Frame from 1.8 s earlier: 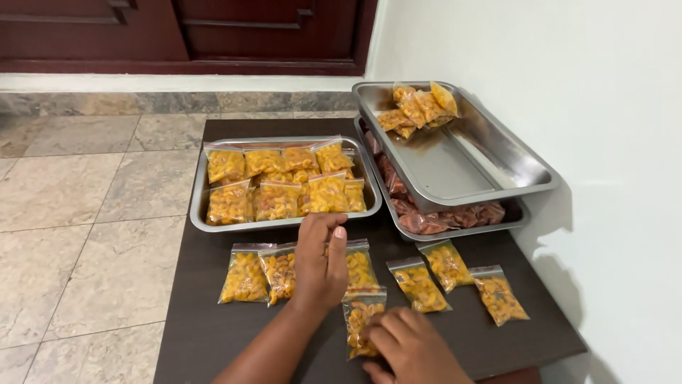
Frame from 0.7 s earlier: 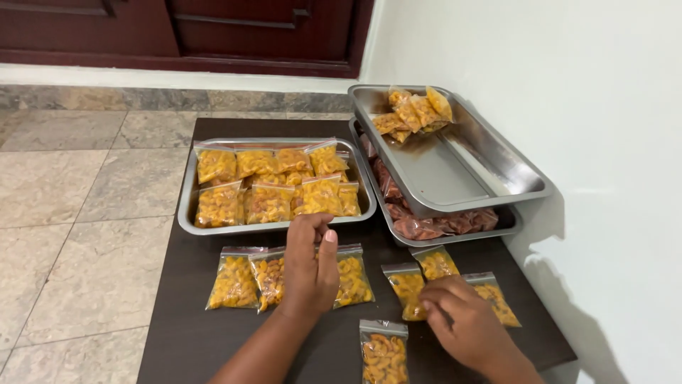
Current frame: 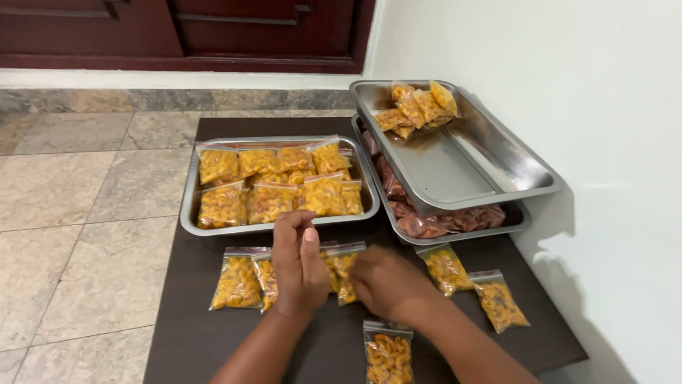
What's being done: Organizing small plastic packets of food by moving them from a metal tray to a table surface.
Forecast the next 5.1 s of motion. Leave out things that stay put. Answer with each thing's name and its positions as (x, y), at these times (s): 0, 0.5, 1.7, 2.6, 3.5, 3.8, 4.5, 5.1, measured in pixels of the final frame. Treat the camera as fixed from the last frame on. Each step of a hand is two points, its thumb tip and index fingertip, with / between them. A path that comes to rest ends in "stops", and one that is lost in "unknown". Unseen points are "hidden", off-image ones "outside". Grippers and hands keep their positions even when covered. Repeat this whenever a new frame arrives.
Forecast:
small zip packet of yellow food: (238, 281) (238, 281) (211, 288) (219, 208) stops
small zip packet of orange-yellow food: (267, 281) (267, 281) (267, 281) (260, 283) (261, 204) stops
small zip packet of yellow food: (329, 269) (303, 272) (318, 260) (318, 260) (303, 263) (292, 196) (303, 196) (303, 196)
small zip packet of yellow food: (347, 274) (347, 274) (347, 274) (347, 274) (347, 274) (347, 274) (353, 216) (337, 193)
small zip packet of yellow food: hidden hidden (361, 302) (361, 302) (361, 302) (361, 302) (353, 269) (305, 250)
left hand: (307, 231)/(314, 217) (151, 223)/(209, 205) (86, 245)/(126, 234) (90, 232)/(130, 222) (88, 230)/(128, 225) (88, 227)/(130, 222) (95, 222)/(132, 218) (100, 219)/(137, 216)
right hand: (352, 278)/(353, 284) (317, 283)/(325, 283) (237, 313)/(225, 300) (293, 304)/(275, 289) (329, 286)/(312, 273) (308, 212)/(289, 195) (367, 241)/(361, 222) (316, 284)/(313, 251)

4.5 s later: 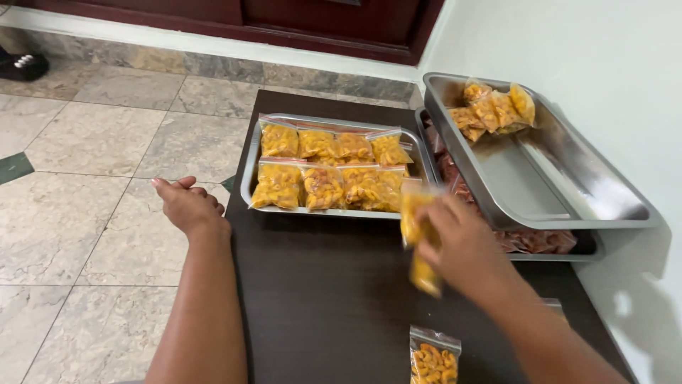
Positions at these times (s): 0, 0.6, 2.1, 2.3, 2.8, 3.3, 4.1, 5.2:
small zip packet of yellow food: (418, 215) (401, 189) stops
small zip packet of yellow food: (425, 274) (372, 245) (385, 141) (391, 149) stops
small zip packet of yellow food: (503, 288) (503, 288) (503, 288) (503, 288) (503, 288) (465, 284) (409, 277) (317, 142)
small zip packet of orange macaroni: (435, 359) (435, 359) (435, 359) (435, 359) (403, 263) (343, 143) (358, 146) (358, 146)
right hand: (425, 244)/(423, 223) (368, 279)/(368, 245) (376, 145)/(386, 153) (398, 233)/(408, 214) (420, 293)/(398, 259) (327, 175)/(329, 146) (413, 323)/(393, 294) (342, 201)/(334, 169)

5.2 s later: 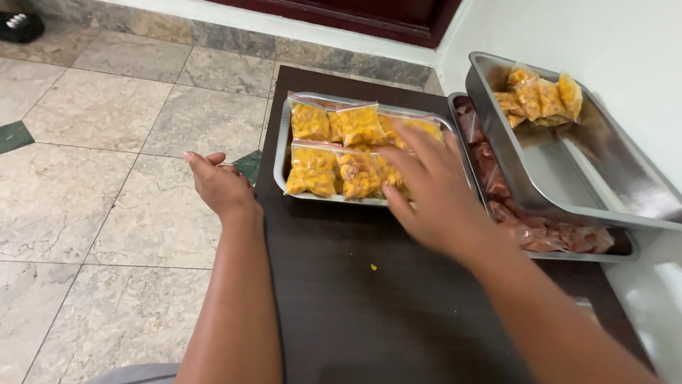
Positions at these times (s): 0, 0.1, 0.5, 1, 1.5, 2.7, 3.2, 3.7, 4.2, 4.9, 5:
small zip packet of yellow food: hidden hidden (547, 325) (373, 171) (369, 124) stops
bunch of yellow food packets: (541, 100) (541, 100) (541, 100) (541, 100) (541, 100) (541, 100) (541, 100) (541, 100) (541, 100) (542, 94) (566, 124)
right hand: (388, 187)/(380, 153) (442, 262)/(433, 221) (548, 375)/(536, 353) (390, 188)/(390, 172) (363, 283)/(358, 239) (519, 339)/(535, 292) outside/(656, 370) (458, 345)/(494, 294) (497, 256)/(490, 200) (534, 112)/(535, 93) (553, 116)/(547, 108)

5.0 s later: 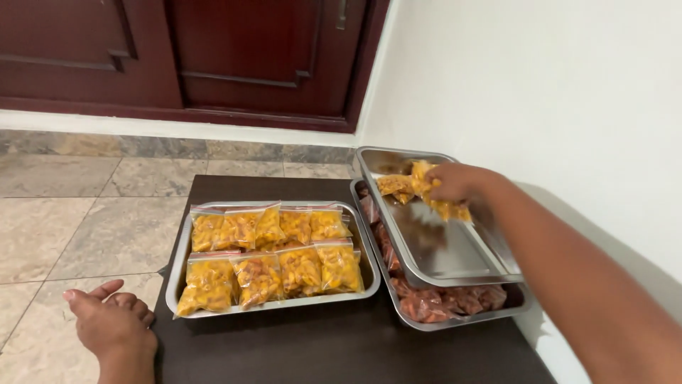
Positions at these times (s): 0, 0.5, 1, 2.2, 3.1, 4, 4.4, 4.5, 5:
bunch of yellow food packets: (442, 197) (483, 271) hidden hidden hidden hidden hidden hidden hidden
small zip packet of orange macaroni: (394, 185) (394, 185) (394, 185) (395, 184) (419, 228) (361, 337) stops
small zip packet of orange-yellow food: hidden (438, 179) (438, 179) (438, 179) (438, 179) (418, 174) (429, 195) (436, 205) (435, 209)
right hand: (428, 193)/(426, 185) (456, 266)/(432, 251) (339, 361)/(331, 292) (396, 187)/(392, 176) (432, 244)/(420, 225) (404, 184)/(415, 148) (440, 212)/(429, 188) (443, 216)/(440, 199) (432, 232)/(408, 229)

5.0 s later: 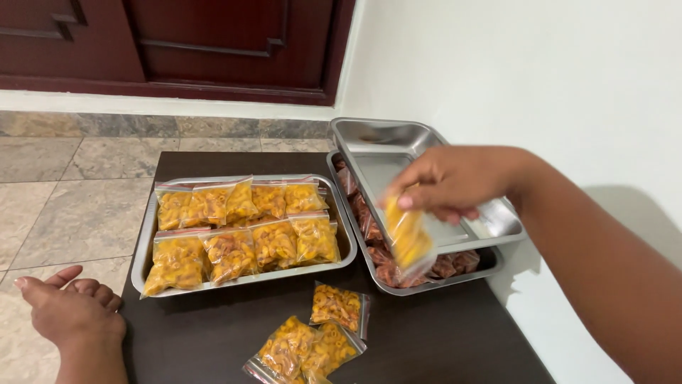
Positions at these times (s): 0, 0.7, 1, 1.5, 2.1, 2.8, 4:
small zip packet of orange macaroni: (340, 307) (340, 307) (340, 307) (340, 307) (340, 307) (377, 339) (411, 378)
small zip packet of yellow food: (408, 237) (334, 350) stops
small zip packet of orange-yellow food: (414, 176) (413, 181) (232, 349) stops
small zip packet of yellow food: hidden (441, 205) (439, 204) (419, 240) (295, 299) stops
left hand: (24, 285)/(74, 275) (25, 282)/(75, 272) (21, 284)/(73, 274) (25, 283)/(77, 274) (27, 278)/(78, 271) (340, 357)/(336, 328) outside/(389, 380)
right hand: (406, 197)/(384, 197) (418, 162)/(405, 166) (427, 200)/(419, 180) (430, 247)/(396, 242) outside/(356, 339) (373, 360)/(381, 302) outside/(419, 360)

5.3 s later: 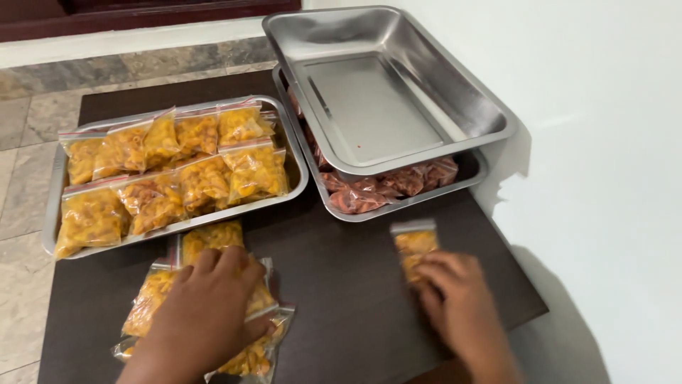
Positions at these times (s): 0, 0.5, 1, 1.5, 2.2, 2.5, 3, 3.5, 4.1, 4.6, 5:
small zip packet of orange macaroni: (417, 251) (455, 227) stops
small zip packet of yellow food: (256, 290) (330, 302) (364, 322) (375, 297) (483, 284) (492, 286) stops
small zip packet of yellow food: hidden (234, 286) (234, 286) (258, 290) (265, 272) (359, 315) (373, 299) (394, 254) (420, 243) stops
small zip packet of yellow food: (256, 350) (256, 350) (256, 350) (256, 350) (256, 350) (256, 350) (256, 350) (268, 335) (302, 312) (349, 312) (360, 315)
left hand: (273, 323)/(258, 275) (330, 312)/(331, 274) (355, 330)/(367, 307) (281, 295)/(276, 273) (275, 284)/(264, 273) (360, 333)/(343, 303) (344, 298)/(338, 263) (268, 356)/(276, 303) (332, 326)/(311, 305) (348, 318)/(343, 303) (296, 249)/(292, 257)
right hand: (419, 281)/(416, 271) (395, 323)/(385, 275) (375, 314)/(384, 291) (379, 304)/(381, 285) (459, 299)/(456, 291) (355, 334)/(365, 297) (386, 311)/(399, 307) (397, 290)/(396, 288) (448, 268)/(452, 255) (370, 323)/(373, 289) (370, 346)/(376, 310)

